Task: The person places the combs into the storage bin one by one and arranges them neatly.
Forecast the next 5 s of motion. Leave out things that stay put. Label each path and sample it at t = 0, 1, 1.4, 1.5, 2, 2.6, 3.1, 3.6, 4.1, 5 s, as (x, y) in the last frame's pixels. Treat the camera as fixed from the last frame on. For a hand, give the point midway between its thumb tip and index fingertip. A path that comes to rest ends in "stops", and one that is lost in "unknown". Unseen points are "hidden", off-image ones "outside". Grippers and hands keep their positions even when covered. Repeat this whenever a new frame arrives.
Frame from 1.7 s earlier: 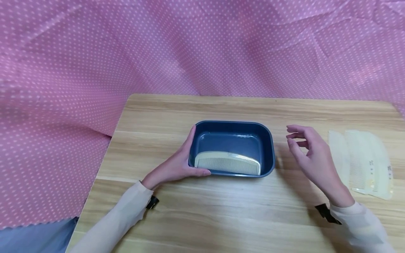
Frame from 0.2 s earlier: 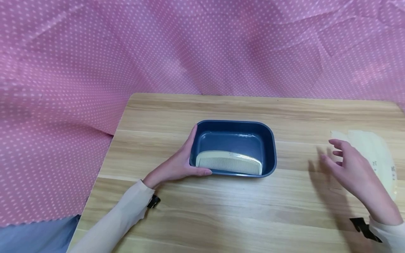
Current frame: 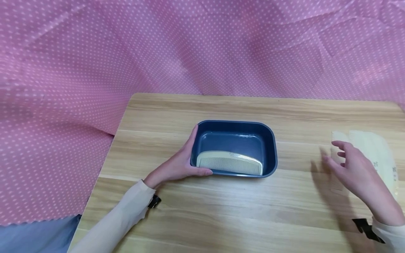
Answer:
cream plastic comb: (340, 160) (340, 160) (342, 162) (342, 162) (339, 161) (337, 157) (329, 155) (327, 149) (327, 143) (315, 138)
right hand: (325, 149) (339, 163) (341, 158) (341, 157) (339, 155) (337, 150) (328, 148) (329, 143) (330, 139) (321, 135)

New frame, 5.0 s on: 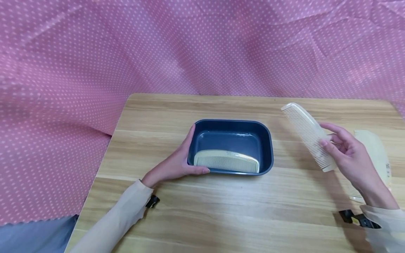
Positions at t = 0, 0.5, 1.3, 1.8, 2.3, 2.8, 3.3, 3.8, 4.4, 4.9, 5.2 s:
cream plastic comb: (310, 136) (301, 137) (285, 136) (271, 138) (258, 141) (246, 143) (235, 146) (227, 149) (224, 158) stops
right hand: (316, 134) (309, 134) (294, 132) (280, 133) (266, 137) (254, 140) (243, 143) (234, 145) (228, 151) (228, 154) (227, 154)

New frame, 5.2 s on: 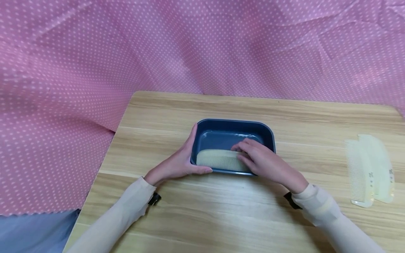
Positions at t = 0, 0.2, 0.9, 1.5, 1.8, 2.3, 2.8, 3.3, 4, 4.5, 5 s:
right hand: (231, 154) (231, 155) (233, 150) (249, 142) (257, 140) (274, 140) (289, 140) (306, 142) (321, 148) (333, 155) (340, 161)

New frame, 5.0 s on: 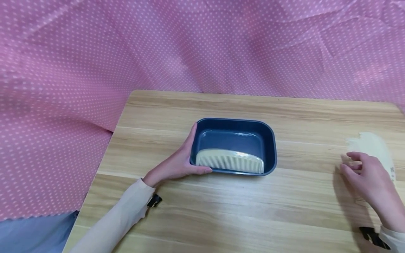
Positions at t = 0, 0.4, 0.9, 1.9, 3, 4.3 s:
cream plastic comb: (358, 149) (358, 149) (358, 149) (360, 171) (349, 171) (333, 158)
right hand: (341, 160) (350, 164) (357, 168) (368, 161) (357, 159) (341, 146)

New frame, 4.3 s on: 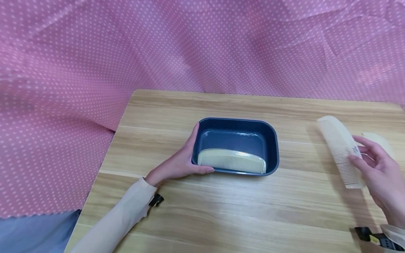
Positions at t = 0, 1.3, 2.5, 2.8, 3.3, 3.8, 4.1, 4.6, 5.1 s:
cream plastic comb: (342, 151) (298, 146) (268, 146) (261, 147) (243, 149) (235, 155) (232, 157) stops
right hand: (344, 146) (305, 144) (275, 142) (269, 141) (250, 142) (238, 146) (237, 149) (235, 152) (234, 154)

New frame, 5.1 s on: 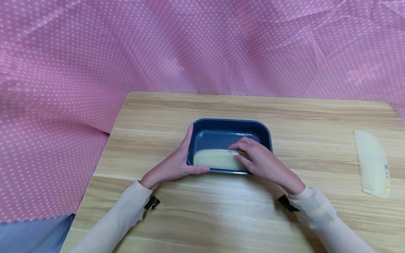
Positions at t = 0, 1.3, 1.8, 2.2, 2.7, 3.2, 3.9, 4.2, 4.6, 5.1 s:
right hand: (229, 153) (243, 142) (262, 136) (282, 132) (306, 132) (327, 135) (346, 144) (352, 150) (363, 159) (367, 164)

